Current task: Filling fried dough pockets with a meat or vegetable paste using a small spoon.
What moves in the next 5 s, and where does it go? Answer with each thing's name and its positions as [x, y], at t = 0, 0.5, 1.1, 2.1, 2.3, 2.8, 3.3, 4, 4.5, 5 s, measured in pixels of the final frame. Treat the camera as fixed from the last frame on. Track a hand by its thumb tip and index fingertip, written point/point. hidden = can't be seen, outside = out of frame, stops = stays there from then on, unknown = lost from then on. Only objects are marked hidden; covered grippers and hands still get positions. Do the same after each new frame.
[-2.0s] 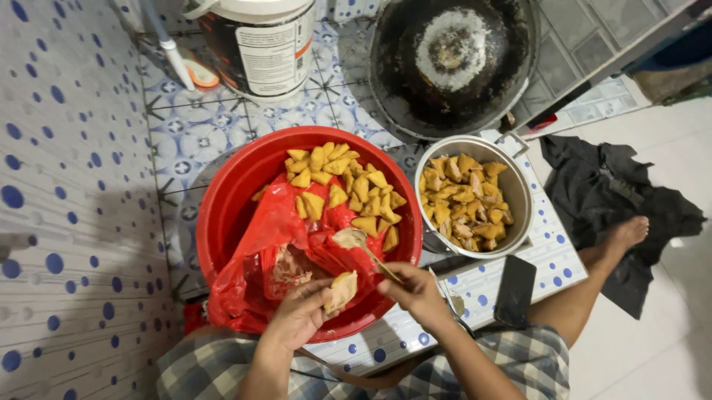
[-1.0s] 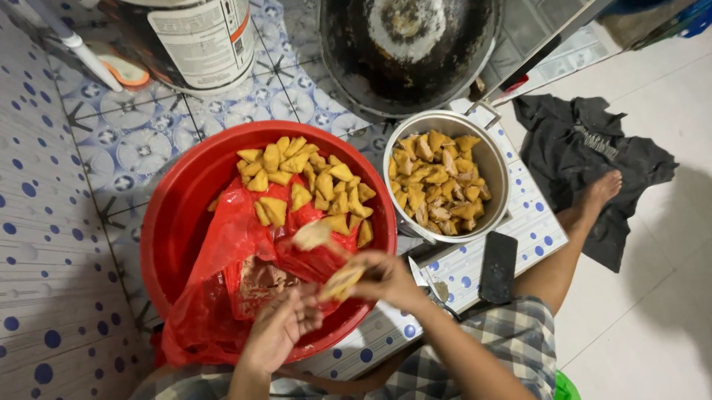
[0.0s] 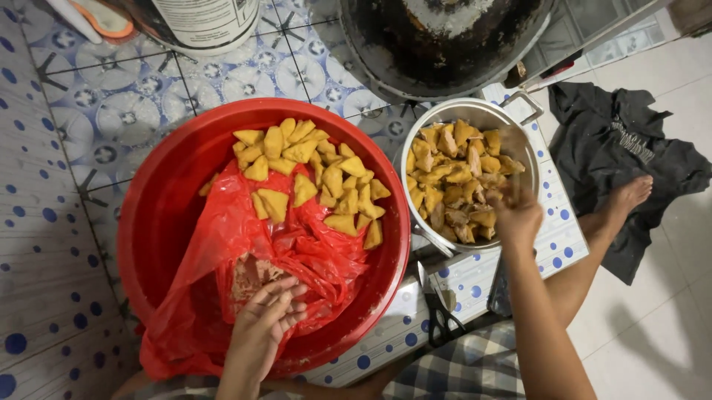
small gold spoon: [514, 167] [343, 174] [321, 253] [307, 268] [304, 273] [285, 269] [274, 263] [287, 270] [278, 284] [277, 289]
fried dough pocket: hidden [354, 201] [319, 304] [313, 305] [307, 308] [297, 300] [290, 306] [236, 294] stops
left hand: [286, 295]/[294, 280] [279, 296]/[287, 277] [311, 312]/[318, 287] [318, 314]/[309, 293] [302, 301]/[306, 287] [295, 304]/[298, 291] [283, 307]/[283, 297] [229, 304]/[221, 293] stops
right hand: [493, 198]/[504, 186] [356, 207]/[366, 189] [329, 313]/[322, 278] [320, 317]/[322, 310] [308, 314]/[312, 316] [300, 313]/[300, 300] [306, 305]/[295, 295] [315, 283]/[309, 279] [291, 297]/[285, 290] [305, 301]/[292, 299]

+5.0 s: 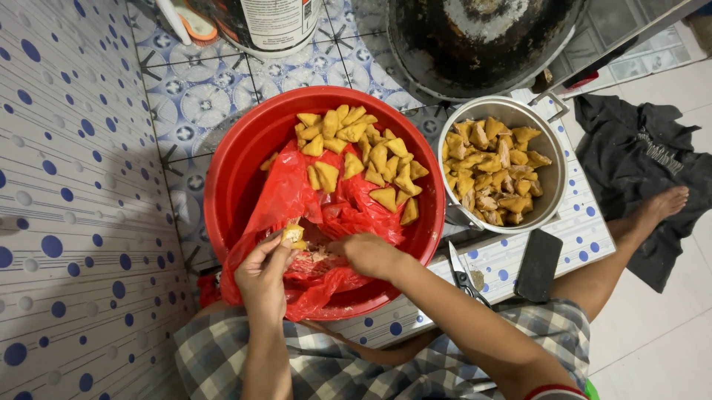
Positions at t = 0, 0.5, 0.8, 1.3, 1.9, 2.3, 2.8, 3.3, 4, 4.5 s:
small gold spoon: [323, 244] [355, 244] [350, 240] [337, 252] [342, 263] [367, 247] [358, 262] [371, 256] [375, 258] [374, 241]
fried dough pocket: [294, 237] [293, 237] [302, 239] [314, 245] [309, 248] [300, 230] [328, 246] [323, 239] [327, 243] [345, 259]
left hand: [287, 245]/[281, 237] [285, 244]/[280, 237] [296, 245]/[291, 236] [298, 255]/[300, 248] [289, 256]/[293, 248] [290, 244]/[285, 229] [318, 258]/[315, 239] [315, 248]/[310, 231] [319, 248]/[315, 231] [335, 265]/[340, 249]
right hand: [347, 256]/[334, 255] [388, 256]/[377, 251] [383, 266]/[372, 253] [376, 282]/[358, 257] [382, 295]/[360, 269] [396, 275]/[386, 263] [392, 279]/[381, 275] [410, 275]/[397, 268] [411, 279]/[399, 270] [405, 268]/[397, 259]

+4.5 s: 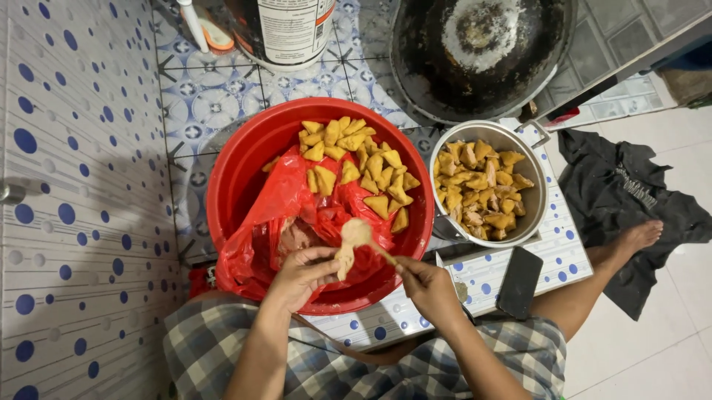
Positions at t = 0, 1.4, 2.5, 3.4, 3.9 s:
small gold spoon: [373, 244] [359, 244] [482, 206] [405, 231] [397, 234]
fried dough pocket: [344, 261] [357, 279] hidden hidden hidden
fried dough pocket: [349, 172] [349, 172] [349, 172] [383, 262] [388, 266]
left hand: [334, 266]/[339, 251] [341, 275]/[345, 265] [346, 232]/[345, 221] [374, 272]/[380, 259] [392, 295]/[387, 262]
right hand: [400, 271]/[393, 263] [374, 292]/[368, 264] [466, 235]/[471, 229] [397, 271]/[397, 253] [387, 279]/[391, 263]

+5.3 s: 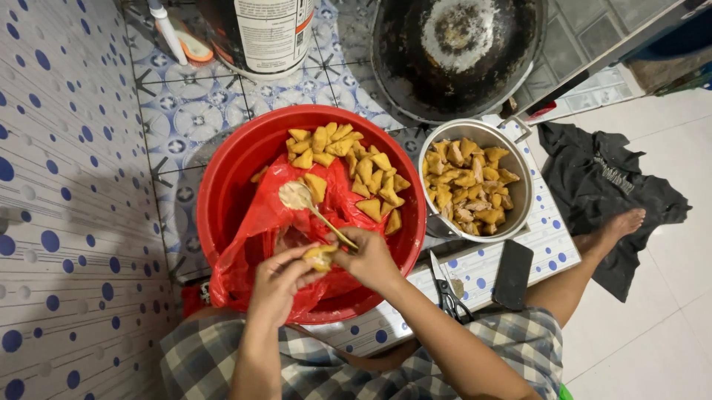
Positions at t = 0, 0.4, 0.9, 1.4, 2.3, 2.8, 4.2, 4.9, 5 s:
small gold spoon: [317, 213] [314, 247] [308, 255] [309, 262] [332, 254] [334, 267] [372, 256] [370, 238] [362, 243]
fried dough pocket: [320, 258] [277, 241] [276, 244] [276, 243] [308, 253] [307, 257] [317, 247] [334, 260] [327, 252]
left hand: [312, 262]/[313, 246] [273, 251]/[267, 233] [270, 256]/[266, 238] [270, 256]/[266, 237] [295, 258]/[301, 251] [288, 264]/[301, 251] [308, 256]/[308, 238] [324, 265]/[328, 251] [315, 257]/[322, 245]
right hand: [332, 256]/[329, 239] [335, 258]/[332, 254] [319, 273]/[315, 251] [328, 271]/[318, 262] [366, 283]/[354, 264] [371, 299]/[352, 272] [406, 280]/[393, 268] [397, 269]/[388, 250] [396, 277]/[381, 256]

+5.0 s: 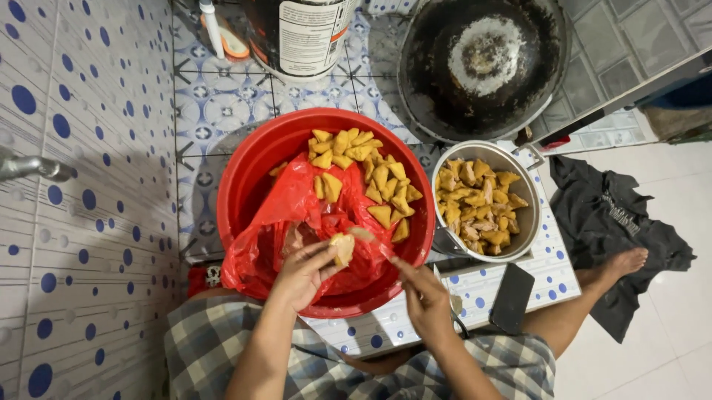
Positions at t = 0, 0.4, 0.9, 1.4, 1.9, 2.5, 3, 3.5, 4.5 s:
small gold spoon: [377, 244] [360, 262] [368, 265] [379, 261] [405, 233] [386, 244] [423, 229] [541, 203] [411, 172]
fried dough pocket: [342, 249] [340, 250] [333, 249] [351, 253] [363, 275] [377, 285] [423, 264] [529, 205] hidden
left hand: [330, 252]/[336, 242] [323, 253]/[336, 246] [314, 253]/[326, 246] [339, 253]/[346, 236] [353, 274]/[362, 261] [362, 280]/[367, 275] [355, 256]/[363, 250] [349, 251]/[353, 248] [355, 249]/[358, 242]
right hand: [405, 281]/[394, 258] [386, 296]/[374, 275] [392, 296]/[384, 277] [412, 285]/[402, 273] [433, 274]/[424, 250] [390, 298]/[389, 266] [429, 271]/[430, 256] [519, 207]/[534, 206] [414, 206]/[424, 200]

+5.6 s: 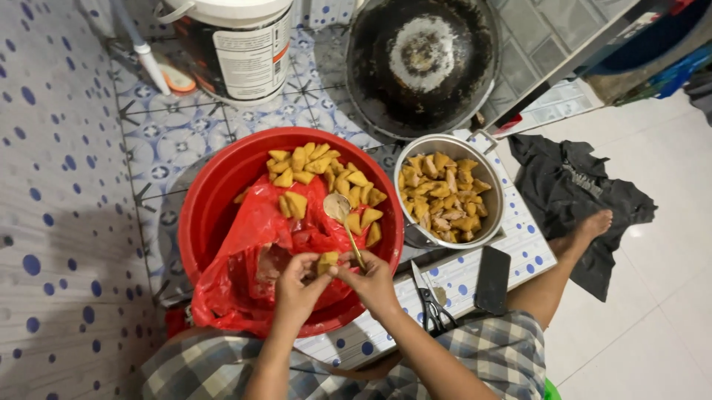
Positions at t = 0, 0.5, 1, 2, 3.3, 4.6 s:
small gold spoon: [347, 228] [334, 234] [325, 237] [304, 231] [288, 282] [320, 268]
fried dough pocket: [327, 263] [331, 274] [326, 270] [304, 270] [261, 263] [282, 272]
left hand: [333, 272]/[321, 259] [333, 284]/[329, 266] [319, 274]/[321, 259] [297, 266]/[295, 262] [256, 267]/[250, 263] [274, 268]/[275, 263]
right hand: [334, 271]/[340, 260] [335, 279]/[340, 270] [336, 279]/[338, 270] [317, 269]/[315, 258] [294, 288]/[294, 283] [347, 290]/[336, 279]

